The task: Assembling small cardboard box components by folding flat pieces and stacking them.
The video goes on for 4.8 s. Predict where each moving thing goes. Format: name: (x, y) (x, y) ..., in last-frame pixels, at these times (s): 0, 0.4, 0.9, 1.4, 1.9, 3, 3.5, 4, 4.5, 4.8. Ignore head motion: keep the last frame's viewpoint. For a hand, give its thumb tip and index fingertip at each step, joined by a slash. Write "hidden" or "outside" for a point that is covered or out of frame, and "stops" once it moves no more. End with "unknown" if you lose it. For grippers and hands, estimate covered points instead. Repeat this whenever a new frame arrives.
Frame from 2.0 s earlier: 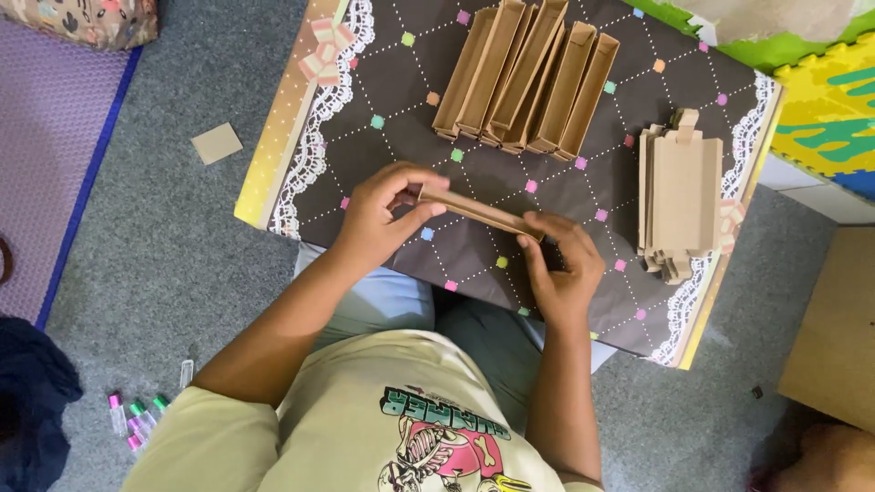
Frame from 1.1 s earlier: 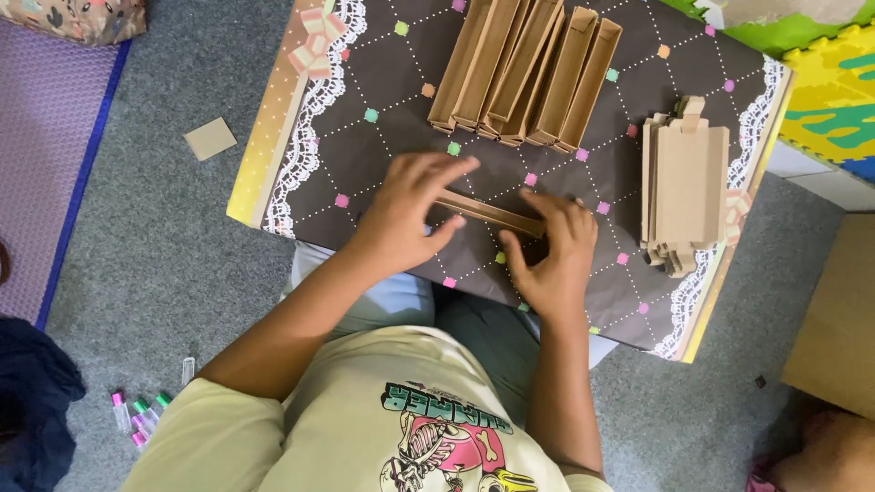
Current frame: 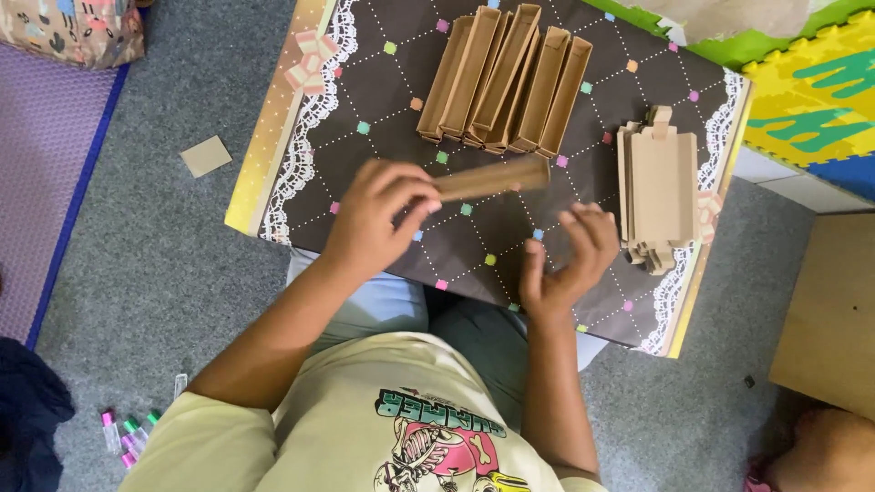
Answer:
folded brown cardboard tray: (489, 179) (498, 72) (517, 74) (512, 75) (498, 67) (511, 74) stops
folded brown cardboard tray: (566, 96) (566, 96) (566, 96) (566, 96) (575, 90) (567, 96) (567, 96) (569, 93) (574, 81) (614, 84)
folded brown cardboard tray: (443, 78) (443, 78) (443, 78) (443, 78) (443, 78) (453, 83) (454, 71) (456, 61) (458, 52) (458, 52)
left hand: (434, 202)/(436, 196) (468, 150)/(459, 106) (485, 123)/(491, 78) (467, 145)/(496, 83) (474, 130)/(469, 95) (430, 167)/(464, 54) (467, 153)/(474, 97) (455, 106)/(452, 107) (459, 120)/(458, 122) (459, 126)/(458, 124)
right hand: (525, 240)/(556, 211) (555, 228)/(578, 202) (548, 220)/(564, 194) (513, 189)/(567, 116) (539, 155)/(549, 139) (518, 169)/(574, 104) (522, 166)/(549, 122) (546, 151)/(546, 144) (557, 148)/(557, 143) (584, 147)/(588, 138)

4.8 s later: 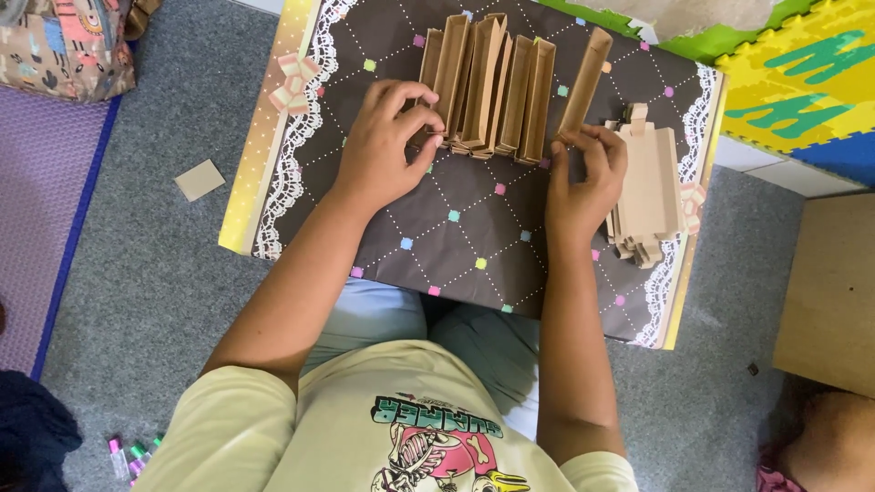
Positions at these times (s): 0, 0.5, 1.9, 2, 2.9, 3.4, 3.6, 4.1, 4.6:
folded brown cardboard tray: (483, 79) (474, 78) (424, 73) stops
folded brown cardboard tray: (584, 82) (547, 95) (546, 106) (548, 107) stops
folded brown cardboard tray: hidden hidden hidden hidden hidden hidden (529, 91) (612, 103) (565, 114)
folded brown cardboard tray: (429, 61) (421, 74) (370, 77) stops
left hand: (437, 132)/(436, 130) (442, 124)/(438, 84) (496, 177)/(500, 142) (482, 149)/(487, 144) (519, 166)/(518, 162) (497, 164)/(517, 139) (495, 160)/(515, 139) (507, 177)/(520, 155) (498, 172)/(515, 129)
right hand: (561, 145)/(564, 136) (540, 157)/(535, 150) (528, 172)/(537, 152) (530, 170)/(535, 154) (529, 171)/(539, 167) (513, 175)/(524, 155) (516, 164)/(519, 161) (590, 153)/(592, 155) (546, 180)/(545, 176)

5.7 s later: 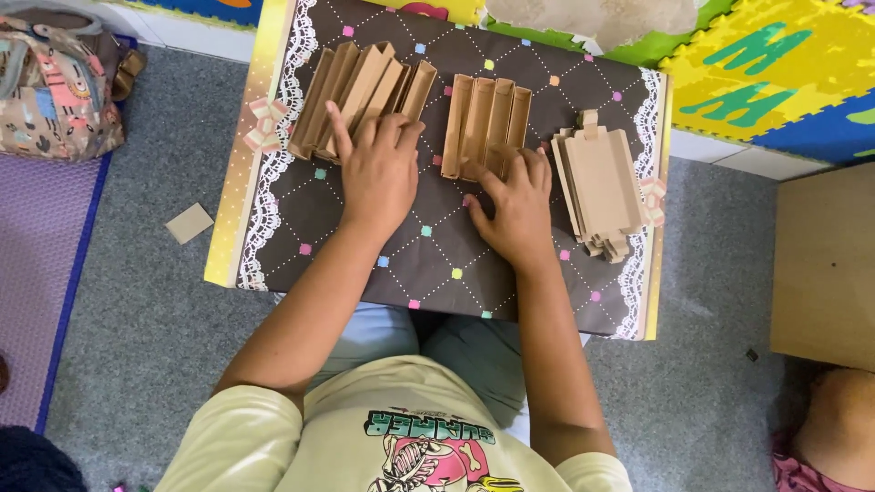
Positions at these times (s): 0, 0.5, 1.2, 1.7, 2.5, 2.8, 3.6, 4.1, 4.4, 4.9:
folded brown cardboard tray: hidden hidden hidden (404, 106) (404, 106) (404, 106) (408, 110) (436, 110) (443, 116) (439, 120)
left hand: (408, 152)/(419, 127) (404, 134)/(414, 127) (400, 134)/(420, 114) (444, 156)/(455, 125) (458, 158)/(469, 141) (447, 160)/(438, 127) (394, 168)/(391, 162) (435, 175)/(426, 173) (436, 186)/(438, 168) (399, 161)/(397, 163)
right hand: (469, 198)/(467, 164) (457, 184)/(466, 175) (463, 181)/(468, 173) (464, 177)/(471, 173) (458, 188)/(465, 185) (458, 183)/(460, 179) (458, 184)/(462, 174) (462, 182)/(473, 180) (464, 184)/(471, 176) (472, 178)/(471, 174)

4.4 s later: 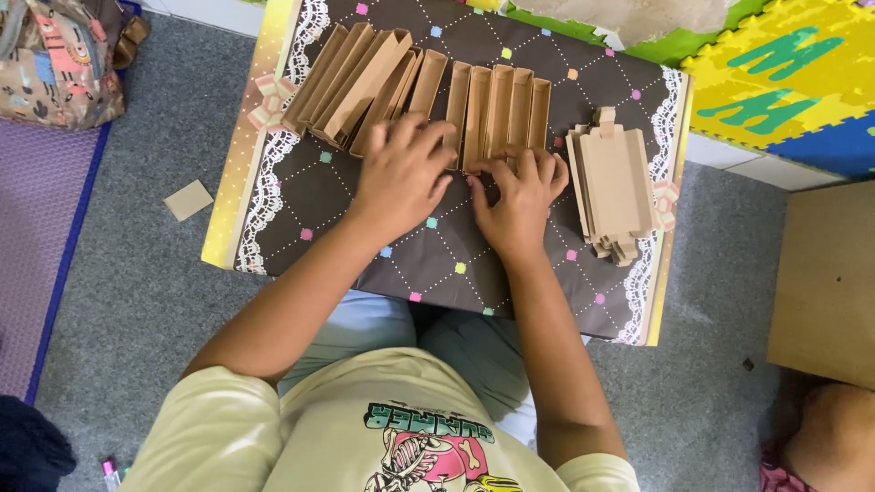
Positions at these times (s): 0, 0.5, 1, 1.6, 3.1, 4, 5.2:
folded brown cardboard tray: (427, 85) (424, 95) (491, 103) (544, 110) hidden hidden hidden
folded brown cardboard tray: hidden hidden (424, 92) (424, 92) (523, 112) (511, 107) (511, 107)
left hand: (445, 179)/(448, 161) (409, 151)/(407, 153) (471, 170)/(468, 168) (533, 169)/(530, 174) (291, 121)/(286, 85) (306, 126)/(314, 104) (300, 121)/(301, 92)
right hand: (474, 179)/(482, 171) (483, 173)/(482, 169) (528, 160)/(535, 137) (567, 161)/(575, 122) (513, 174)/(519, 172) (422, 165)/(415, 125) (485, 166)/(489, 167)

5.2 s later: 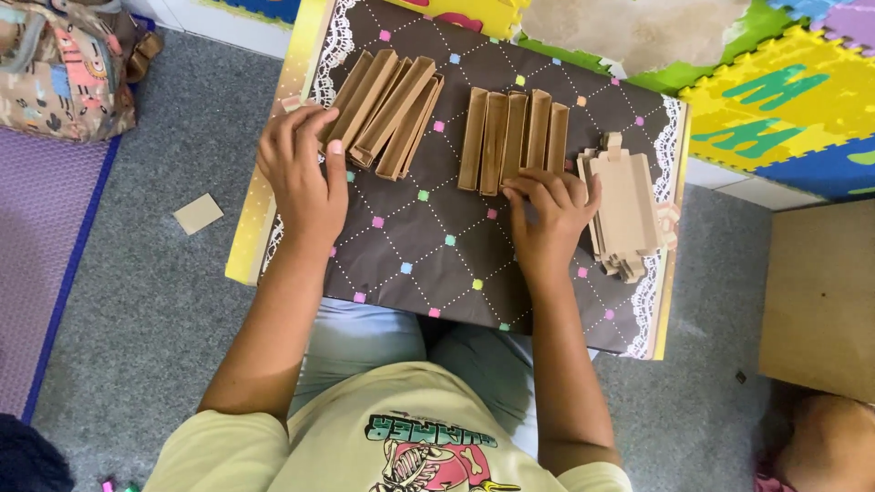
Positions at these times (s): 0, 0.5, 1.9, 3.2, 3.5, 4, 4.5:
folded brown cardboard tray: (410, 128) (410, 128) (410, 128) (410, 128) (413, 119) (419, 140) (427, 146)
left hand: (334, 142)/(336, 114) (333, 149)/(342, 121) (338, 155)/(339, 147) stops
right hand: (505, 185)/(510, 186) (489, 191)/(498, 172) (489, 196)/(494, 172) (454, 191)/(473, 178) (391, 183)/(402, 166) (411, 197)/(419, 196) (428, 204)/(430, 197)

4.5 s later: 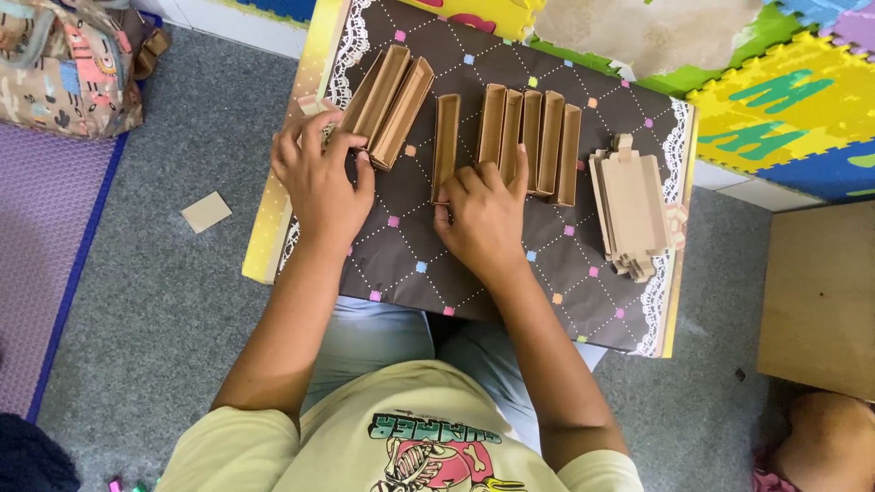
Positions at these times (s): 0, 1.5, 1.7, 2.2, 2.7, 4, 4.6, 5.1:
folded brown cardboard tray: (402, 113) (402, 113) (402, 113) (402, 113) (402, 113) (447, 102) (485, 124) (481, 134)
folded brown cardboard tray: (446, 146) (442, 149) (442, 147) (493, 133) stops
folded brown cardboard tray: (381, 93) (381, 93) (381, 93) (391, 77) (467, 135) (478, 142) hidden hidden
left hand: (360, 156)/(359, 148) (361, 155)/(361, 149) (362, 152)/(362, 146) (377, 148)/(377, 147) (456, 185)/(450, 183) (419, 160)/(420, 159) (459, 184)/(462, 178) (457, 191)/(463, 171)
right hand: (445, 204)/(448, 196) (500, 190)/(516, 174) (430, 207)/(440, 187) (484, 176)/(492, 181) (485, 186)/(495, 181) (495, 188)/(510, 186) stops

